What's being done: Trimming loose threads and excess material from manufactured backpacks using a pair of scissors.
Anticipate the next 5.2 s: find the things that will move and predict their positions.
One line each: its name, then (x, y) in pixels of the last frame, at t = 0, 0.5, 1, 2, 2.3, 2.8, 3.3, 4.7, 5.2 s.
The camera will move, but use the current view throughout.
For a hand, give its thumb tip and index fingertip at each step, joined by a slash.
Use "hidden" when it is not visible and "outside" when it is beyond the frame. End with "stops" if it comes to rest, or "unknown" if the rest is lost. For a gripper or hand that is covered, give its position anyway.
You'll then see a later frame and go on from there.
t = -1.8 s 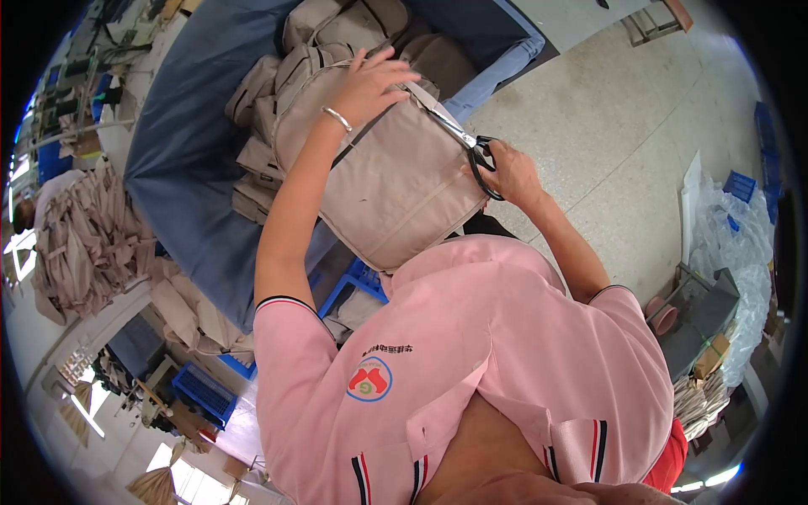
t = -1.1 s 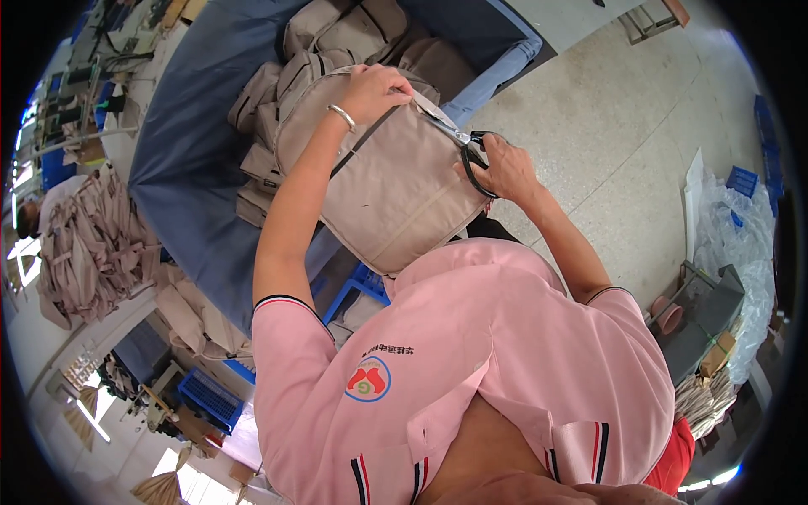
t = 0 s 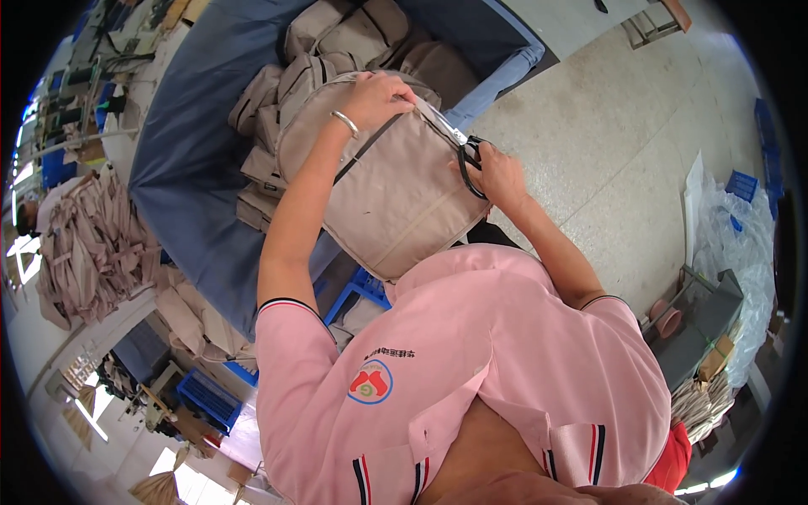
black-handled scissors: (463, 145) (491, 144) (439, 141) (432, 65) (455, 72) (457, 83) (444, 81) (541, 162) (529, 171)
beige backpack: (389, 177) (383, 174) (332, 299) hidden hidden hidden hidden hidden hidden
beige backpack: (313, 68) (313, 68) (313, 68) (313, 68) (313, 68) (309, 102) (298, 114) (452, 118) (451, 121)
left hand: (410, 108)/(407, 106) (359, 220)/(333, 228) (356, 335)/(345, 329) (202, 375)/(200, 348) (188, 179)/(192, 174) (335, 118)/(323, 122) (276, 122)/(270, 129) (390, 134)/(378, 137) (386, 132)/(382, 127)
right hand: (453, 166)/(484, 161) (488, 150)/(492, 152) (426, 144)/(438, 150) (429, 83)/(447, 81) (441, 87)/(458, 84) (445, 97)/(462, 90) (432, 93)/(450, 87) (528, 169)/(531, 173) (518, 181)/(535, 184)

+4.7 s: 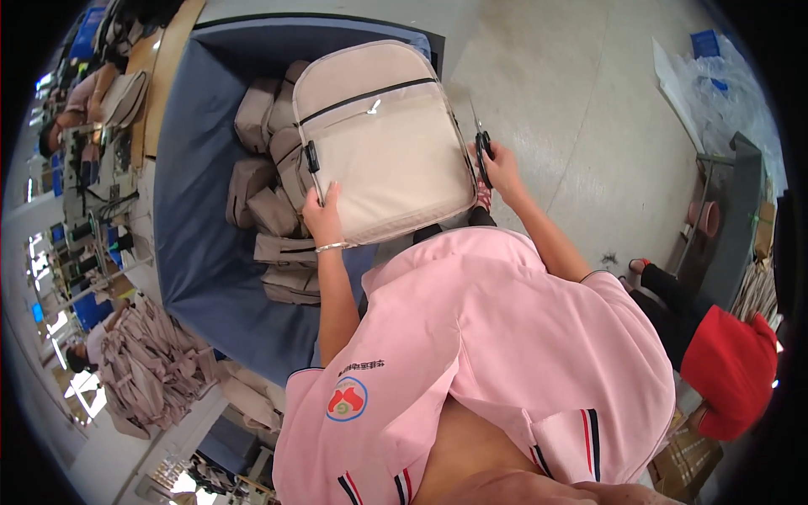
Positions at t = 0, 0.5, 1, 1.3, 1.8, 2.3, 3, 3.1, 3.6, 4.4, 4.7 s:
black-handled scissors: (481, 138) (473, 152) (470, 159) (471, 160) (466, 150) (464, 151) (463, 144) (463, 144) (476, 139) (400, 146) (377, 168)
beige backpack: (385, 143) (385, 145) (382, 145) (382, 143) (383, 144) (384, 145) (384, 143) (384, 144) (371, 139) (317, 206) (314, 203)
left hand: (336, 184)/(331, 190) (333, 184)/(331, 180) (333, 184)/(333, 180) (334, 184)/(334, 180) (335, 184)/(335, 180) (336, 184)/(336, 179) (338, 184)/(338, 181) (337, 187)/(337, 183) (312, 216)/(316, 212) (265, 154)/(265, 149) (274, 145)/(275, 141)
right hand: (472, 150)/(479, 153) (465, 167)/(488, 160) (460, 174)/(485, 176) (461, 174)/(483, 179) (455, 162)/(484, 162) (454, 161)/(479, 170) (453, 153)/(478, 163) (455, 153)/(477, 163) (462, 139)/(467, 158) (406, 174)/(411, 137) (386, 196)/(398, 162)

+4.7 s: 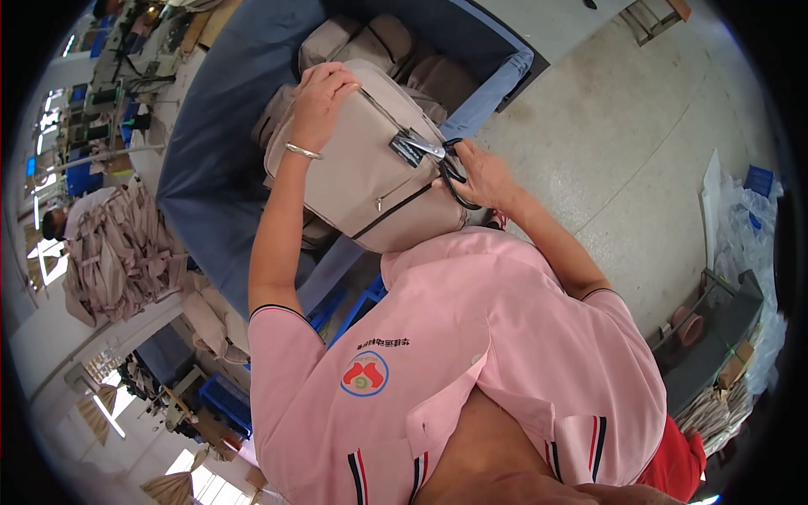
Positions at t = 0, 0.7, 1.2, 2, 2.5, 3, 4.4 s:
black-handled scissors: (439, 153) (433, 151) (462, 137) (491, 115) (522, 139) (534, 151) (512, 181)
beige backpack: (366, 159) (368, 158) (369, 158) (419, 128) (432, 129) (438, 150) (432, 150)
left hand: (353, 86)/(355, 83) (359, 83)/(360, 79) (338, 86)/(338, 82) (475, 197)/(475, 192) (402, 137)/(387, 125) (369, 145)/(370, 147) (369, 152)/(370, 153)
right hand: (438, 183)/(460, 156) (428, 178)/(455, 165) (445, 156)/(464, 153) (468, 125)/(491, 131) (499, 157)/(513, 152) (512, 154)/(520, 158) (495, 192)/(522, 200)

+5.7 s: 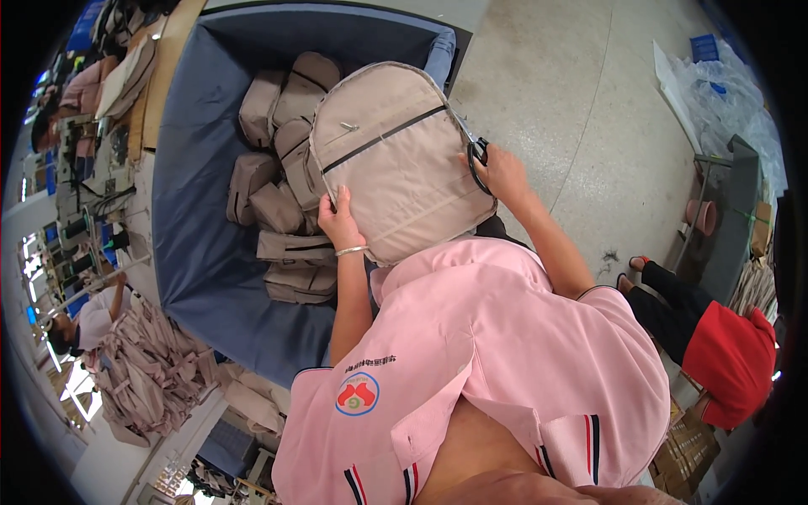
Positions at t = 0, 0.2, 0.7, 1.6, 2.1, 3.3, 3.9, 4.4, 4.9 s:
black-handled scissors: (473, 146) (472, 145) (467, 134) (470, 97) (431, 180) (413, 187) (428, 175) (419, 175) (418, 167)
beige backpack: (399, 162) (397, 161) (399, 163) (360, 251) (354, 234) (350, 226) (340, 255) (417, 368) (416, 421)
left hand: (341, 187)/(343, 189) (342, 188)/(342, 187) (339, 191)/(340, 191) (289, 283)/(285, 276) (318, 161)/(320, 159) (325, 161)/(327, 158) (310, 209)/(308, 203) (430, 420)/(425, 420) (458, 438)/(460, 444)
right hand: (461, 157)/(490, 163) (460, 157)/(489, 161) (456, 143)/(483, 153) (455, 104)/(453, 96) (427, 201)/(437, 177) (412, 208)/(433, 188) (418, 186)/(422, 172) (419, 190)/(430, 184) (418, 181)/(419, 179)

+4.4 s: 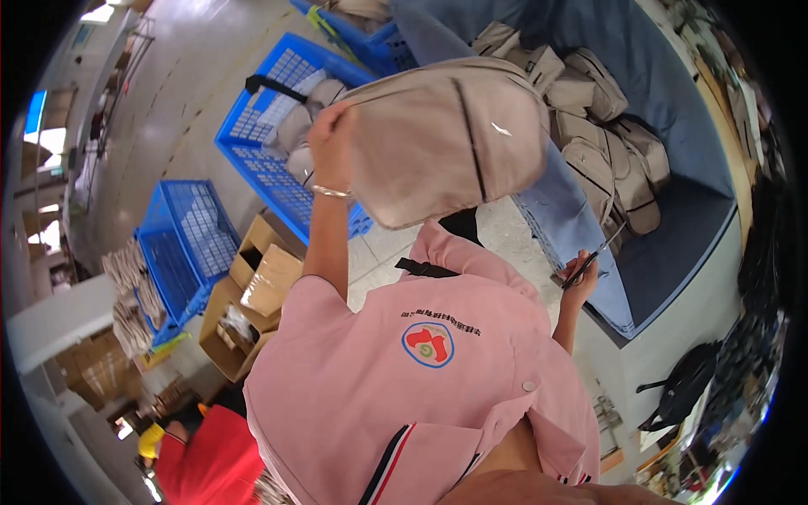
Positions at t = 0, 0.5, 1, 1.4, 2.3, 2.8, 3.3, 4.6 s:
black-handled scissors: (591, 259) (589, 259) (624, 257) (614, 263) (608, 350) (566, 378) (616, 301) (598, 295)
beige backpack: (442, 141) (295, 86) hidden hidden hidden hidden hidden hidden
beige backpack: (587, 178) (587, 178) (587, 178) (565, 198) (691, 238) (630, 363) (607, 228) (603, 228)
left hand: (352, 114)/(353, 108) (250, 128)/(238, 127) (541, 89)/(537, 90) (543, 189)/(531, 184) (658, 206)/(653, 199) (600, 312)/(615, 313) (600, 171)/(596, 169) (586, 174)/(582, 172)
right hand: (582, 251)/(575, 259) (581, 251)/(578, 251) (616, 252)/(617, 266) (605, 250)/(609, 266) (612, 348)/(610, 332) (572, 373)/(578, 360) (609, 281)/(606, 290) (590, 286)/(586, 311)

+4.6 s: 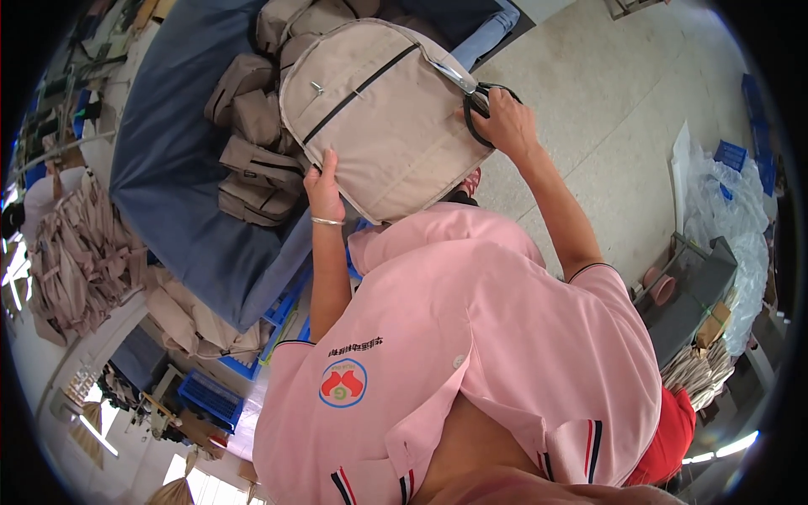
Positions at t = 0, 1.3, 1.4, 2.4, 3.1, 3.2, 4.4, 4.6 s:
black-handled scissors: (471, 92) (466, 101) (451, 103) (440, 113) (441, 114) (441, 112) (489, 136) (512, 123)
beige backpack: (385, 120) (356, 144) (354, 142) (365, 144) (366, 143) (367, 142) (327, 151) (317, 186)
left hand: (331, 152)/(331, 146) (376, 89)/(382, 81) (381, 89)/(385, 81) (382, 70)/(378, 67) (383, 69)/(381, 67) (383, 69)/(382, 67) (181, 147)/(187, 149) (155, 196)/(158, 195)
right hand: (462, 111)/(494, 104) (449, 110)/(459, 104) (443, 114)/(456, 109) (434, 134)/(460, 128) (433, 133)/(459, 129) (432, 131)/(458, 126) (482, 132)/(467, 150) (509, 120)/(491, 134)

